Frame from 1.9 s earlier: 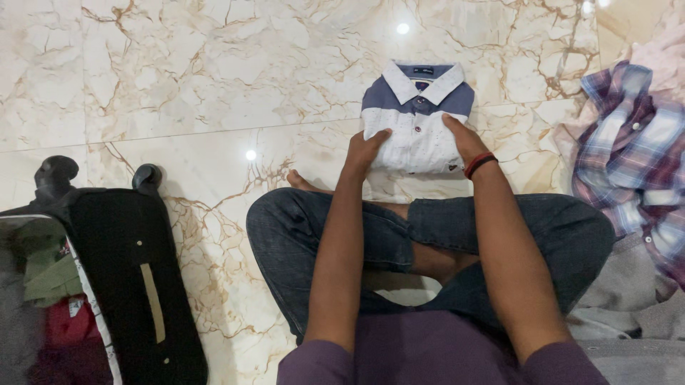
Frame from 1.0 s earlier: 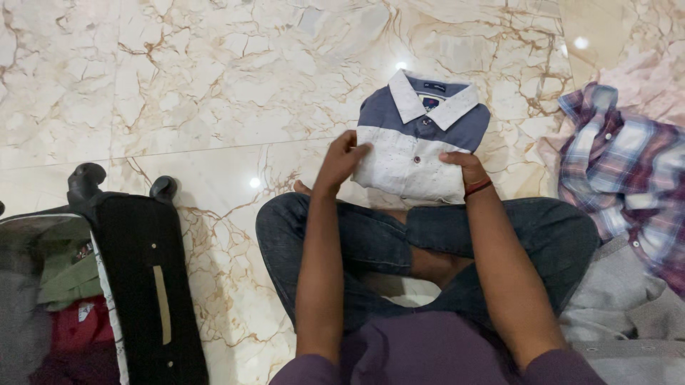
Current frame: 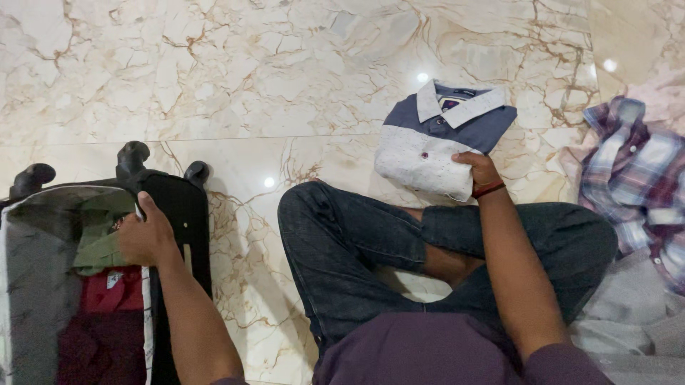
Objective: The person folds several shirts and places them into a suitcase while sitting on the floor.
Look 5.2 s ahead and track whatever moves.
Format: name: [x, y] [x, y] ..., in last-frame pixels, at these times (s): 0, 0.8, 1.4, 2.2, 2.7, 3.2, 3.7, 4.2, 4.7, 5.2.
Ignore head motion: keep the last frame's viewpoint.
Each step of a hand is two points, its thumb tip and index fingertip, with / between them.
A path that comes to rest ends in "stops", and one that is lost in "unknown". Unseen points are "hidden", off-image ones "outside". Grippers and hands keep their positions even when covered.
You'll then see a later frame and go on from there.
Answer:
folded blue and white collared shirt: [442, 141] [455, 133] [499, 118] [516, 127] [534, 132] [575, 125] [595, 111] [560, 78] [456, 81] [440, 74]
black wheeled suitcase: [98, 283] [202, 169] [241, 105] [265, 107] [283, 108] [349, 88] [366, 70] [381, 79] [398, 98] [401, 93]
left hand: [146, 193]/[148, 218] [310, 143]/[283, 157] [351, 90]/[320, 102] [371, 110]/[348, 121] [393, 161]/[361, 158] [408, 189]/[383, 177] [469, 143]/[445, 136] [487, 151]/[474, 143] [483, 193]/[477, 184] [344, 89]/[356, 95]
right hand: [459, 158]/[442, 155] [467, 155]/[452, 147] [512, 147]/[493, 129] [523, 158]/[506, 139] [536, 156]/[518, 136] [581, 155]/[573, 122] [596, 149]/[594, 109] [570, 116]/[553, 79] [475, 99]/[455, 88] [456, 100]/[453, 100]

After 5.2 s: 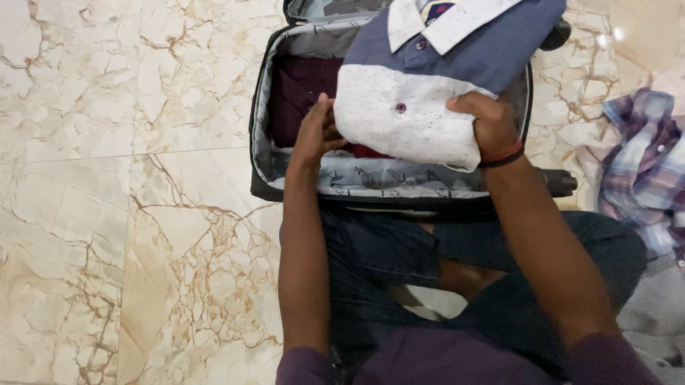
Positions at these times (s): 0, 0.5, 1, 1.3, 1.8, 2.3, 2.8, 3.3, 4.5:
folded blue and white collared shirt: [433, 80] [390, 103] [384, 96] [382, 112] [382, 108] [381, 109] [382, 110] [378, 116] [377, 108]
left hand: [328, 101]/[343, 105] [351, 103]/[341, 85] [345, 101]/[332, 76] [342, 99]/[317, 79] [343, 115]/[321, 96] [344, 113]/[321, 84] [385, 149]/[366, 85] [382, 162]/[366, 91] [377, 133]/[378, 122]
right hand: [454, 109]/[450, 110] [424, 103]/[425, 96] [424, 102]/[420, 85] [432, 115]/[463, 94] [422, 117]/[443, 92] [407, 133]/[418, 88] [399, 146]/[404, 84] [396, 155]/[400, 89] [394, 116]/[413, 64]

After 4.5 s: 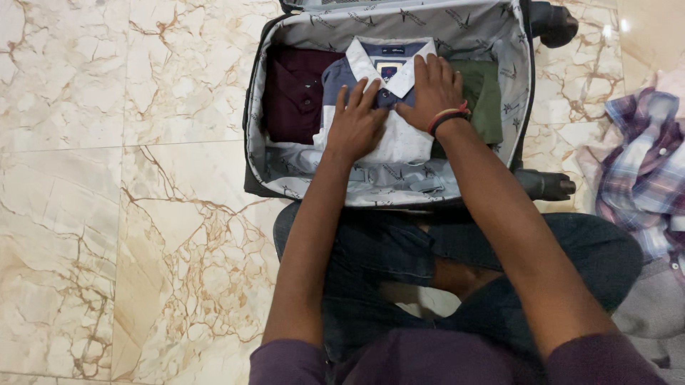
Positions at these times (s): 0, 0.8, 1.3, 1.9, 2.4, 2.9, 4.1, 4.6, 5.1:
black wheeled suitcase: [387, 105] [387, 105] [387, 105] [387, 105] [387, 105] [387, 105] [387, 105] [387, 105] [386, 119]
left hand: [382, 127]/[383, 116] [382, 133]/[384, 103] [382, 131]/[383, 105] [381, 132]/[385, 101] [381, 131]/[385, 99] [381, 129]/[380, 89] [380, 144]/[380, 119] [382, 149]/[381, 118] [344, 147]/[331, 133]
right hand: [399, 109]/[420, 56] [400, 111]/[420, 60] [401, 111]/[420, 60] [401, 112]/[419, 60] [402, 112]/[420, 61] [402, 113]/[421, 62] [409, 121]/[416, 78] [412, 142]/[411, 101] [450, 184]/[453, 149]

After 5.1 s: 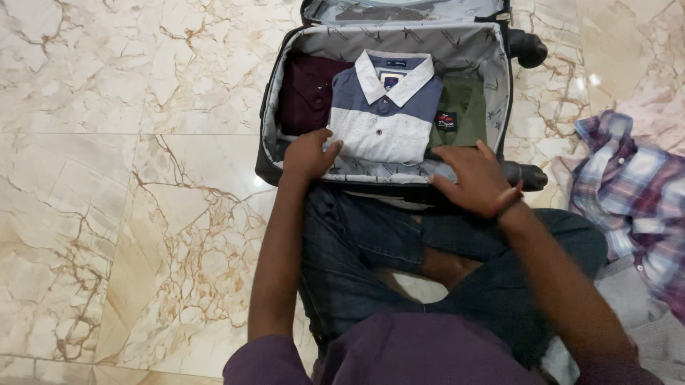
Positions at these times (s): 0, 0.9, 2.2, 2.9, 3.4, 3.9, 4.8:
black wheeled suitcase: [383, 109] [383, 113] [369, 100] [307, 70] [165, 223] [156, 254] [161, 243]
left hand: [342, 147]/[331, 136] [318, 144]/[304, 146] [297, 105]/[286, 117] [268, 149]/[250, 153] [234, 309]/[208, 322] [254, 196]/[236, 177] [394, 223]/[394, 205]
right hand: [434, 182]/[437, 152] [415, 222]/[438, 187] [410, 199]/[458, 173] [381, 138]/[407, 69] [259, 188]/[248, 146] [328, 208]/[331, 172] [398, 221]/[397, 206]

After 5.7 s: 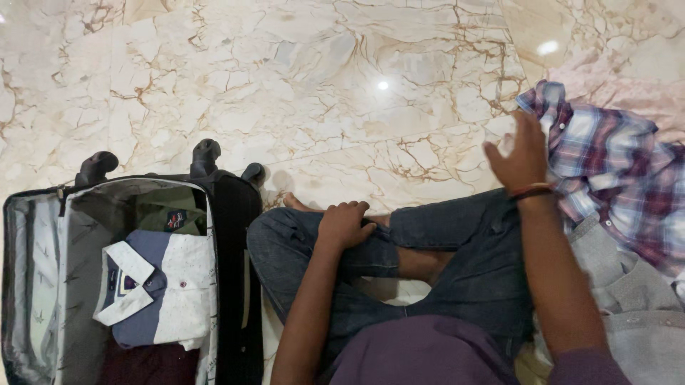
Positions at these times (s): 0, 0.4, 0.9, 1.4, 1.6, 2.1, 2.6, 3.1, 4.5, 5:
blue, red and white plaid shirt: [614, 169] [601, 163] [604, 163] [508, 187] [465, 198] [470, 203] [461, 203] [396, 201] [378, 193] [386, 188]
left hand: [373, 227]/[363, 213] [370, 212]/[351, 177] [378, 234]/[373, 209] [373, 220]/[343, 177] [358, 214]/[365, 192] [374, 233]/[371, 221] [367, 211]/[360, 199] [302, 195]/[291, 185] [314, 197]/[303, 188] [363, 223]/[363, 202]
right hand: [490, 145]/[517, 115] [549, 198]/[598, 189] [595, 177]/[593, 185] [413, 194]/[400, 185] [358, 251]/[356, 244] [381, 219]/[379, 217] [383, 218]/[391, 186] [439, 183]/[477, 167] [383, 217]/[391, 188] [382, 216]/[388, 192]

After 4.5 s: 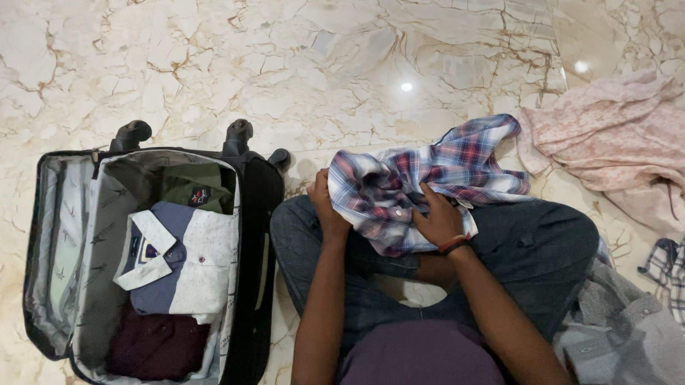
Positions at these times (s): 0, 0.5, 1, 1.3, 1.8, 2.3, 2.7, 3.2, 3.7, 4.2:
blue, red and white plaid shirt: [423, 184] [427, 181] [428, 184] [428, 183] [419, 181] [377, 179] [363, 187] [370, 188] [378, 185] [382, 185]
left hand: [351, 183]/[341, 173] [394, 215]/[396, 194] [393, 226]/[397, 177] [397, 224]/[403, 190] [390, 205]/[390, 189] [329, 174]/[321, 163] [293, 179]/[288, 167] [310, 177]/[308, 164] [354, 190]/[343, 168] [375, 210]/[374, 181]
right hand: [413, 211]/[424, 183] [412, 210]/[420, 187] [413, 224]/[404, 195] [413, 224]/[399, 204] [408, 214]/[416, 183] [411, 206]/[441, 172] [438, 194]/[463, 169] [407, 222]/[404, 213] [387, 238]/[385, 226] [383, 242]/[381, 218]

